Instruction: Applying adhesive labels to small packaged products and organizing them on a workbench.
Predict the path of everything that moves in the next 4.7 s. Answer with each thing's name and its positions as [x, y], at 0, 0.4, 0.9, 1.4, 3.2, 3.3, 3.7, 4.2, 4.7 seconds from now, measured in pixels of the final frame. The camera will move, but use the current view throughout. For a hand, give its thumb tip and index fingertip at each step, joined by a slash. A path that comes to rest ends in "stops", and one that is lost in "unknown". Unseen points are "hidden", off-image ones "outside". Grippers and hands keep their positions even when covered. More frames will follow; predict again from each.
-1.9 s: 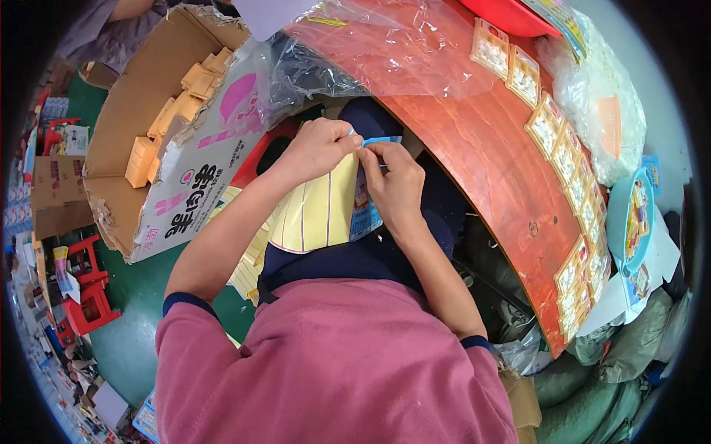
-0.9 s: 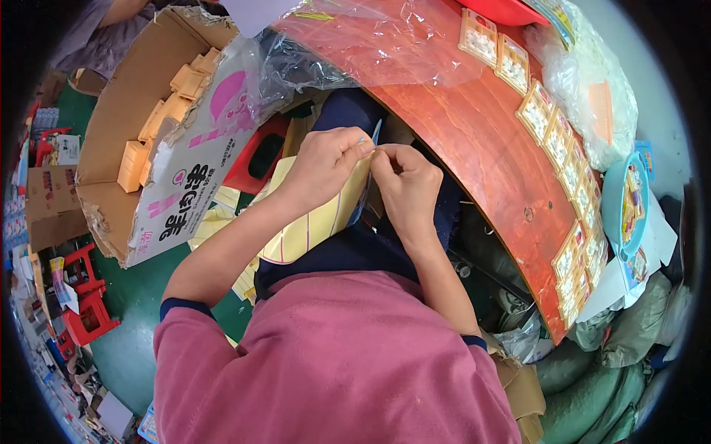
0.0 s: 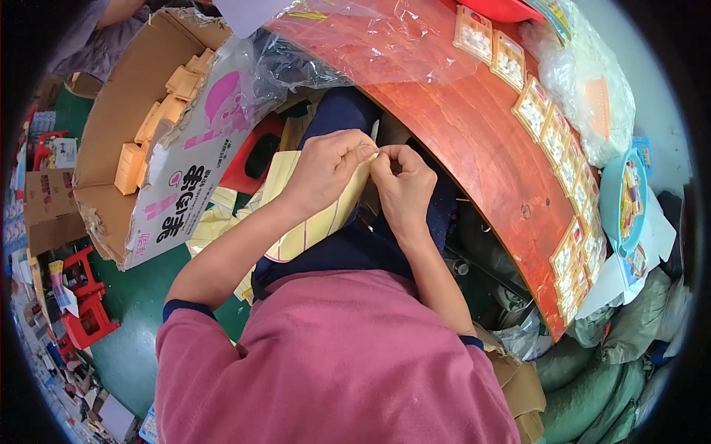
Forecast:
yellow label backing sheet: [318, 220] [316, 219] [316, 215] [317, 214] [363, 202] [363, 202] [354, 167] stops
blue adhesive label: [367, 189] [364, 186] [363, 188] [365, 186] [526, 247] [524, 246] [504, 210] [525, 189] [521, 194]
orange tray of white candies: [567, 245] [567, 245] [567, 245] [567, 245] [573, 240] [572, 239] [538, 205] [524, 201] [519, 200]
blue adhesive label: hidden hidden hidden hidden [378, 189] [378, 189] [377, 207] stops
left hand: [370, 148]/[366, 150] [366, 144]/[362, 147] [361, 143]/[360, 148] [368, 146]/[366, 151] [368, 158]/[388, 150] [369, 158]/[388, 150] [484, 198]/[503, 178] [522, 176]/[511, 168] [518, 187]/[506, 177]
right hand: [379, 154]/[380, 154] [379, 154]/[380, 150] [379, 150]/[374, 150] [382, 149]/[378, 151] [559, 242]/[558, 244] [557, 240]/[556, 243] [545, 216]/[545, 215] [550, 206]/[550, 210] [550, 205]/[550, 207]

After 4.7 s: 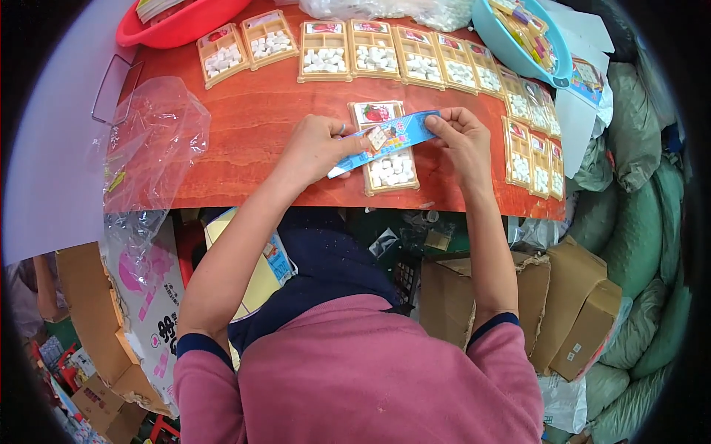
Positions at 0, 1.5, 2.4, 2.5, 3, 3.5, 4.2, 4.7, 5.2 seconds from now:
blue adhesive label: [383, 139] [285, 203] [280, 205] [281, 205] [280, 216] [288, 215] [316, 227] [339, 224] [297, 193]
orange tray of white candies: [384, 148] [296, 207] [285, 210] [285, 210] [283, 220] [287, 213] [312, 226] [333, 224] [295, 200]
left hand: [367, 141]/[356, 138] [263, 215]/[257, 214] [249, 213]/[260, 206] [255, 208]/[265, 203] [260, 224]/[269, 211] [261, 223]/[272, 210] [290, 217]/[282, 186] [310, 216]/[289, 180] [279, 197]/[278, 179]
right hand: [426, 119]/[431, 118] [317, 175]/[329, 171] [300, 179]/[313, 174] [299, 180]/[312, 173] [302, 190]/[314, 170] [306, 200]/[307, 195] [320, 197]/[312, 199] [322, 200]/[305, 198] [336, 186]/[319, 186]

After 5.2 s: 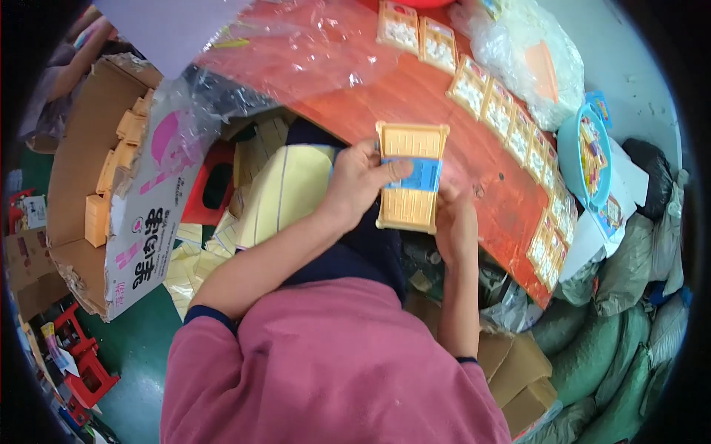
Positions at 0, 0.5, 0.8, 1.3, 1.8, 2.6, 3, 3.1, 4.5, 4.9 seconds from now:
yellow label backing sheet: [289, 189] [289, 189] [314, 223] [290, 212] [266, 223] [271, 232] [272, 234] [271, 231] hidden hidden
blue adhesive label: [412, 173] [422, 143] [578, 160] hidden hidden hidden hidden hidden hidden hidden
orange tray of white candies: [410, 178] [420, 142] [579, 156] hidden hidden hidden hidden hidden hidden hidden
blue adhesive label: [335, 220] [335, 220] [338, 208] [324, 191] [316, 202] [322, 206] [322, 208] [322, 207] [531, 255] [531, 313]
left hand: [408, 167]/[408, 153] [368, 155]/[368, 142] [332, 181]/[336, 161] [316, 157]/[312, 149] [298, 163]/[294, 167] [306, 171]/[305, 170] [310, 174]/[308, 173] [304, 168]/[301, 167] [472, 214]/[492, 214] [520, 262]/[535, 251]
right hand: [442, 188]/[421, 180] [448, 169]/[448, 161] [576, 174]/[578, 174] [545, 133]/[545, 126] [316, 165]/[316, 160] [337, 175]/[330, 179] [331, 185]/[326, 170] [340, 195]/[342, 187] [558, 269]/[555, 268] [571, 316]/[567, 313]

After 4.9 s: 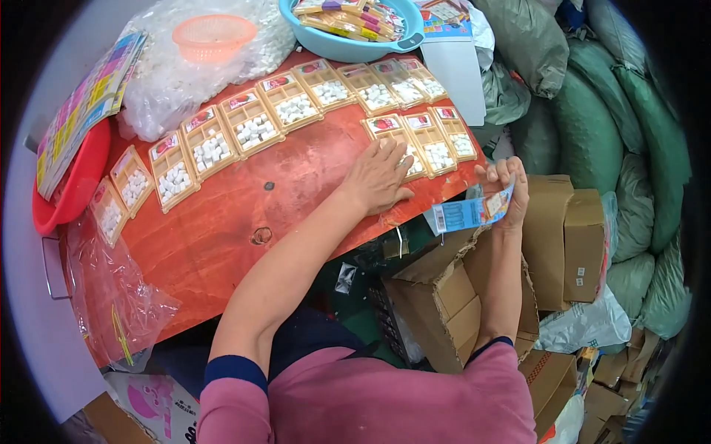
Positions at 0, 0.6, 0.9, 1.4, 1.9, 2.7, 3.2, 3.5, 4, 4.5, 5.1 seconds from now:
blue adhesive label: [473, 211] [333, 267] [249, 254] [249, 231] [252, 229] [216, 303] [223, 316] [228, 313] [227, 311] [245, 317] [232, 312]
orange tray of white candies: [394, 144] [252, 240] [248, 250] [248, 250] [251, 247] [210, 321] [210, 342] [210, 336] [216, 338] [233, 346] [238, 320]
left hand: [406, 185]/[407, 156] [273, 282]/[269, 254] [169, 273]/[204, 254] [225, 243]/[220, 233] [230, 244]/[224, 238] [208, 317]/[218, 316] [208, 329]/[219, 316] [216, 328]/[222, 311] [203, 333]/[193, 301] [222, 326]/[208, 287] [188, 334]/[197, 317]
right hand: [517, 168]/[509, 168] [364, 207]/[370, 208] [286, 197]/[290, 201] [276, 200]/[284, 196] [270, 203]/[281, 198] [216, 271]/[219, 262] [219, 300]/[212, 273] [234, 290]/[231, 275] [238, 283]/[241, 290] [248, 294]/[238, 298] [250, 273]/[240, 278]

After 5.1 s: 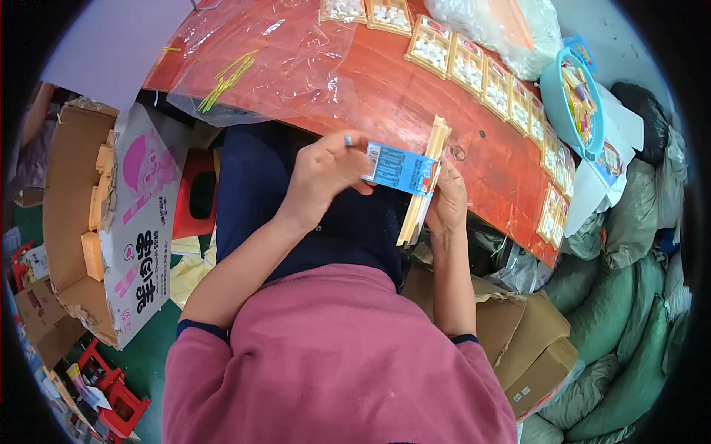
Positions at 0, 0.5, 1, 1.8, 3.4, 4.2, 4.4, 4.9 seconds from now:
blue adhesive label: [405, 172] [417, 192] [398, 165] [407, 139] [431, 142] [426, 141] [434, 143] [540, 180]
orange tray of white candies: [424, 183] [418, 195] [394, 172] [400, 144] [422, 147] [419, 148] [426, 150] [536, 184]
clear plastic bag with yellow ties: [264, 61] [264, 61] [264, 61] [261, 36] [224, 22] [223, 16] outside outside
left hand: [358, 145]/[372, 143] [409, 167]/[400, 166] [373, 153]/[393, 157] [351, 115]/[340, 64] [278, 39]/outside [237, 41]/[183, 19] [241, 29]/[212, 16] [255, 58]/[251, 22]
right hand: [445, 165]/[423, 159] [426, 167]/[404, 167] [419, 159]/[408, 161] [423, 137]/[408, 131] [447, 143]/[431, 136] [444, 143]/[428, 135] [449, 146]/[434, 136] [548, 184]/[540, 177]

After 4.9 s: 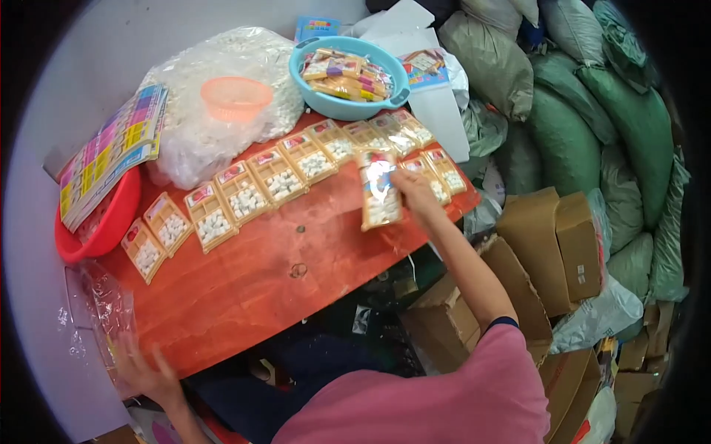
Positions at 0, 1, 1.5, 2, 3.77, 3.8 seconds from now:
left hand: [148, 346]/[123, 335] [224, 333]/[208, 313] [217, 344]/[198, 331] [202, 416]/[185, 409] [167, 440]/[149, 422] outside/[146, 424]
right hand: [388, 176]/[379, 178] [255, 197]/[251, 192] [179, 223]/[184, 211] [153, 216]/[154, 205] [136, 293]/[128, 269] [136, 286]/[131, 263]

